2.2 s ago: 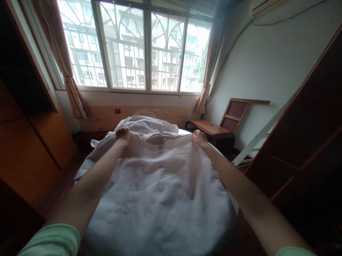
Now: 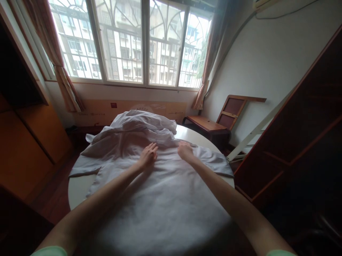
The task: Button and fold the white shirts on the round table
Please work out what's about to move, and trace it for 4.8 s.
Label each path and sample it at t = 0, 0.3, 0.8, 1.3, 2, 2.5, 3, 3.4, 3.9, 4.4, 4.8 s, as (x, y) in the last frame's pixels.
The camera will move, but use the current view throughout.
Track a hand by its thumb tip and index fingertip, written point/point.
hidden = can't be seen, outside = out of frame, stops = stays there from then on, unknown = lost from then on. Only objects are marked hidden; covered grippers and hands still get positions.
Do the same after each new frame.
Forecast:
white long-sleeved shirt: (159, 186) (156, 192) (157, 190) (157, 187) (157, 190) (158, 191) (156, 191) (157, 192) (157, 194) (154, 192) (157, 194)
left hand: (156, 153)/(158, 147) (158, 164)/(159, 156) (113, 161)/(112, 154) (160, 157)/(161, 151) (124, 153)/(122, 147) (117, 153)/(114, 145) (116, 152)/(111, 145) (120, 153)/(125, 149) (120, 155)/(124, 152) (130, 160)/(132, 155) (151, 195)/(154, 178)
right hand: (173, 149)/(174, 145) (157, 164)/(156, 155) (202, 164)/(203, 158) (165, 156)/(162, 151) (180, 153)/(181, 148) (192, 151)/(195, 150) (191, 151)/(192, 150) (187, 152)/(184, 148) (150, 190)/(145, 175) (156, 228)/(146, 202) (170, 210)/(166, 186)

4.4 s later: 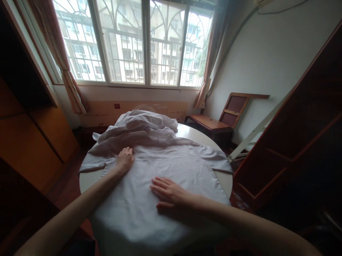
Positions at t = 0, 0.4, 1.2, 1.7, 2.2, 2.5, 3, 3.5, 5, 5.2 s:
left hand: (134, 156)/(135, 152) (153, 187)/(156, 172) (155, 187)/(159, 171) (146, 168)/(147, 158) (161, 164)/(162, 156) (137, 153)/(135, 146) (131, 151)/(127, 145) (129, 152)/(127, 146) unknown
right hand: (158, 213)/(149, 192) (170, 199)/(167, 179) (167, 191)/(164, 173) (185, 163)/(183, 156) (165, 166)/(162, 157) (179, 162)/(177, 155) (175, 150)/(178, 146) (176, 151)/(177, 146) (178, 150)/(178, 147) unknown

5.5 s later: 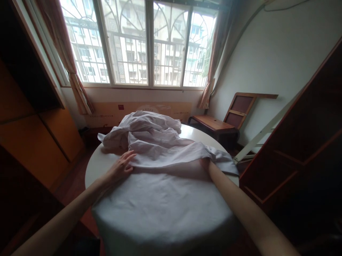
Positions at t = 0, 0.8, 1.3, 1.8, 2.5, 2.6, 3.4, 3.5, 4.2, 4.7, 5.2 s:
white long-sleeved shirt: (163, 186) (161, 187) (162, 188) (161, 188) (163, 189) (163, 189) (161, 185) (161, 184) (157, 181) (157, 183) (160, 186)
left hand: (132, 168)/(136, 156) (115, 164)/(114, 165) (115, 164)/(114, 166) (114, 164)/(114, 166) (113, 166)/(119, 164) (114, 167)/(120, 164) (115, 166)/(117, 165) (114, 166)/(116, 165) (111, 164)/(116, 162) (115, 161)/(114, 162) (118, 160)/(121, 154)

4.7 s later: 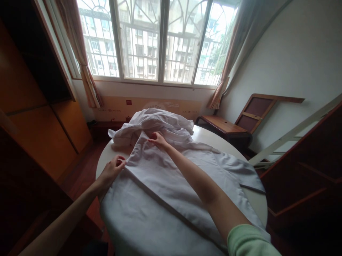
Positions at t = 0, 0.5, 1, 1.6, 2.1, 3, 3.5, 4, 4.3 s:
white long-sleeved shirt: (171, 189) (175, 194) (175, 192) (175, 197) stops
left hand: (127, 162)/(125, 162) (130, 161)/(132, 154) (149, 146)/(145, 141) (146, 148)/(148, 143) (157, 159)/(154, 149) outside/(263, 232) (191, 196)/(193, 181) (137, 159)/(136, 151) (163, 173)/(161, 162)
right hand: (148, 141)/(150, 135) (178, 163)/(180, 162) (189, 176)/(186, 172) (171, 202)/(165, 182) (198, 188)/(192, 173) (210, 175)/(206, 166) stops

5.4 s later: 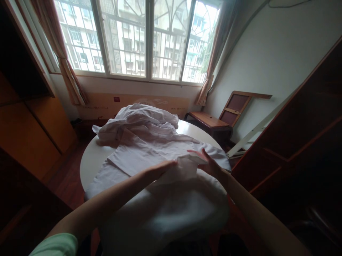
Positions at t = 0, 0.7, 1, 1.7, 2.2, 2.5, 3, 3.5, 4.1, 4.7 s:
left hand: (179, 163)/(182, 171) (176, 170)/(177, 172) (172, 160)/(179, 164) (173, 165)/(171, 171) (175, 169)/(173, 168) (175, 169)/(173, 171) (174, 166)/(171, 169) (178, 173)/(180, 165) (190, 203)/(196, 199) (159, 163)/(160, 154)
right hand: (201, 149)/(186, 154) (193, 160)/(192, 154) (194, 160)/(194, 155) (196, 159)/(192, 156) (200, 159)/(193, 153) (200, 160)/(194, 153) (202, 162)/(196, 158) (205, 152)/(198, 153) (202, 152)/(197, 155) (194, 165)/(192, 158)

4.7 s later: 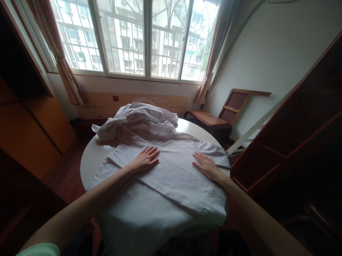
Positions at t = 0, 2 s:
left hand: (159, 161)/(160, 152) (132, 139)/(136, 141)
right hand: (194, 163)/(192, 156) (183, 169)/(176, 160)

